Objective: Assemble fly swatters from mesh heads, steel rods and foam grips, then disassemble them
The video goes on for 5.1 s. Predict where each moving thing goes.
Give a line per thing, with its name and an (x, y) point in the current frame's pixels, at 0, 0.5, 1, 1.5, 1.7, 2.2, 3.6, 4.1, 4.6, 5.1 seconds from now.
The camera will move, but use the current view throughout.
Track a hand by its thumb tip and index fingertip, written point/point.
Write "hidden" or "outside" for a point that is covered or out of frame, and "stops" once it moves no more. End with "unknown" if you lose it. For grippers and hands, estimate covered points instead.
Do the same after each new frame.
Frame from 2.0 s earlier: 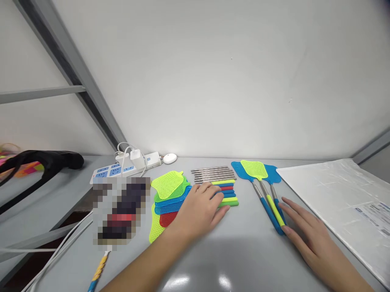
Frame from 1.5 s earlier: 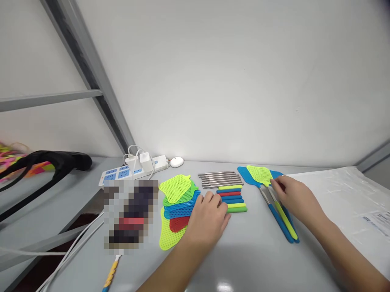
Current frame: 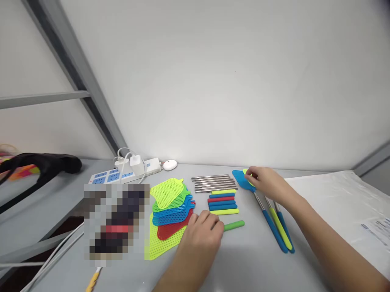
green foam grip: (233, 225) (211, 218) (214, 239) (222, 241) (216, 250) (216, 250) (216, 250) (252, 231) (222, 263) (223, 268)
telescopic steel rod: hidden (206, 176) (204, 173) (207, 165) (218, 191) (188, 195) (220, 237) (261, 204) (234, 242) (274, 225)
green mesh swatter head: (179, 199) (179, 199) (179, 199) (179, 199) (179, 199) (180, 203) (188, 273) (225, 260) (232, 261) (232, 261)
left hand: (216, 228)/(221, 233) (213, 224)/(216, 209) (218, 243)/(220, 238) (218, 244)/(216, 238) (201, 221)/(200, 218) (169, 210)/(174, 201) (193, 277)/(168, 251) outside/(206, 244) (227, 263)/(230, 251) (222, 272)/(223, 291)
right hand: (248, 175)/(248, 180) (214, 179)/(215, 180) (209, 174)/(209, 172) (216, 170)/(216, 171) (224, 196)/(224, 197) (191, 198)/(194, 202) (227, 241)/(227, 241) (247, 211)/(251, 220) (230, 253)/(228, 251) (264, 202)/(252, 235)

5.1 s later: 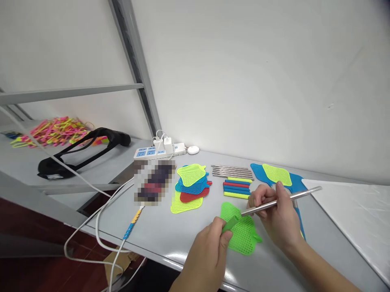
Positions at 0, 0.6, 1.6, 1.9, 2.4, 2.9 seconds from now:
green foam grip: (229, 225) (238, 228) (196, 234) (195, 237) (211, 220) (205, 218)
telescopic steel rod: (282, 200) (273, 211) (247, 224) (249, 225) (248, 212) (220, 197)
green mesh swatter head: (242, 232) (242, 232) (242, 232) (242, 232) (242, 232) (234, 229)
left hand: (228, 228)/(227, 243) (234, 231)/(239, 234) (167, 208)/(193, 206) (163, 209)/(190, 210) (200, 200)/(213, 202) (214, 214)/(217, 223)
right hand: (276, 182)/(258, 205) (245, 202)/(239, 219) (251, 191)/(235, 226) (250, 193)/(237, 230) (249, 186)/(239, 215) (235, 222)/(236, 207)

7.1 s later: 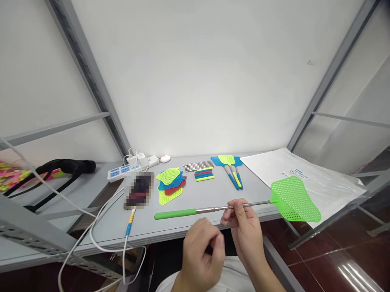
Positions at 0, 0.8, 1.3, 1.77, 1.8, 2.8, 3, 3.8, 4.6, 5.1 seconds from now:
green foam grip: (175, 214) (109, 230) (139, 229) (123, 227) (121, 227) (71, 229) (66, 223) (128, 228) (145, 216) (158, 214)
telescopic steel rod: (232, 207) (222, 207) (242, 205) (239, 202) (237, 202) (210, 205) (204, 205) (241, 201) (258, 197) (250, 203)
green mesh swatter head: (294, 200) (314, 185) (317, 181) (311, 179) (311, 180) (323, 183) (322, 186) (335, 175) (337, 174) (324, 194)
left hand: (217, 231)/(219, 241) (151, 212)/(152, 235) (173, 209)/(175, 233) (163, 208)/(168, 229) (167, 208)/(171, 229) (162, 204)/(168, 223) (149, 204)/(156, 219) (200, 207)/(207, 211) (145, 207)/(157, 210) (153, 207)/(165, 209)
right hand: (237, 202)/(229, 206) (277, 189)/(272, 193) (243, 200)/(235, 204) (253, 195)/(248, 196) (251, 195)/(246, 197) (274, 188)/(266, 190) (282, 189)/(272, 188) (253, 192)/(247, 197) (263, 192)/(258, 198) (238, 200)/(232, 202)

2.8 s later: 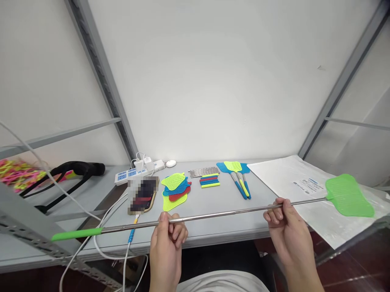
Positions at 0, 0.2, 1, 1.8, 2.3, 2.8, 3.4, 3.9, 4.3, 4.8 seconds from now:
green foam grip: (77, 234) (72, 226) (131, 235) (149, 222) (162, 221) (143, 220) (160, 221) (188, 223) (172, 221) (192, 222)
telescopic steel rod: (216, 215) (210, 214) (250, 212) (270, 209) (261, 215) (240, 209) (235, 217) (248, 222) (229, 210) (225, 215)
green mesh swatter head: (349, 196) (347, 200) (362, 188) (365, 187) (350, 210) (330, 198) (313, 210) (311, 219) (287, 197) (264, 210)
left hand: (167, 211)/(172, 231) (153, 210)/(160, 227) (206, 216)/(213, 221) (150, 213)/(162, 216) (157, 214)/(169, 216) (137, 214)/(150, 214) (153, 214)/(165, 216) (184, 216)/(199, 221) (169, 214)/(181, 215) (194, 213)/(209, 218)
right hand: (287, 199)/(278, 200) (296, 200)/(285, 199) (263, 203)/(256, 207) (275, 203)/(269, 209) (247, 210)/(240, 212) (270, 201)/(263, 203) (246, 213)/(244, 213) (228, 223)/(226, 223) (287, 203)/(266, 200) (253, 209)/(245, 209)

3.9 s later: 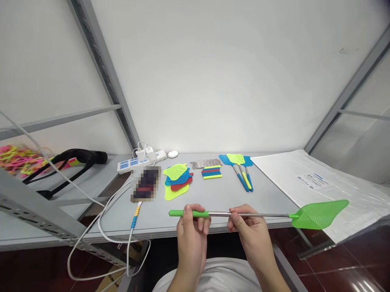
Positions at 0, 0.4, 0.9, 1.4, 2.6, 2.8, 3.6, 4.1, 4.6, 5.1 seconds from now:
green foam grip: (189, 213) (172, 211) (193, 213) (222, 223) (247, 185) (249, 181) (248, 179) (248, 179) (248, 180) (251, 184)
telescopic steel rod: (250, 215) (231, 202) (226, 207) (251, 204) (244, 172) (243, 169) (244, 168) (245, 168) (245, 168) hidden
green mesh swatter head: (319, 215) (293, 191) (268, 203) (277, 185) (240, 159) (237, 157) (238, 156) (242, 156) (240, 157) (234, 155)
left hand: (184, 206)/(200, 212) (169, 205)/(182, 206) (195, 204)/(210, 210) (227, 214)/(235, 209) (209, 195)/(213, 192) (211, 196)/(213, 193) (209, 196)/(211, 196) (210, 197)/(211, 196) (210, 196)/(212, 196) (210, 184)/(209, 177)
right hand: (229, 215)/(227, 214) (292, 197)/(269, 193) (256, 202)/(247, 202) (243, 203)/(238, 200) unknown

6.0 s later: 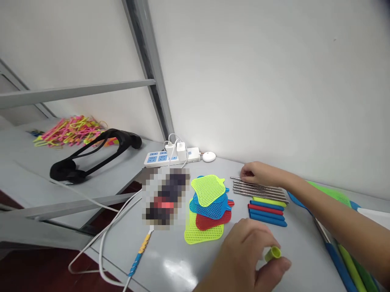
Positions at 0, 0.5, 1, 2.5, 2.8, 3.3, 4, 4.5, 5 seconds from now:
yellow foam grip: (272, 255) (256, 265) (259, 273) outside outside (217, 256) (192, 238) (204, 255) (242, 286)
telescopic steel rod: (247, 181) (267, 165) outside hidden hidden (218, 249) (195, 213) (217, 229) (268, 272)
yellow mesh swatter head: (208, 189) (208, 189) (208, 189) (208, 189) (208, 189) (208, 189) (198, 198) (262, 184) (309, 220)
left hand: (285, 264)/(281, 253) (266, 276)/(271, 270) (264, 283)/(274, 285) (195, 243)/(235, 278) (197, 242)/(227, 271) (211, 255)/(225, 264) (191, 235)/(202, 234) (210, 256)/(217, 251) outside
right hand: (246, 179)/(245, 182) (266, 172)/(268, 170) unknown

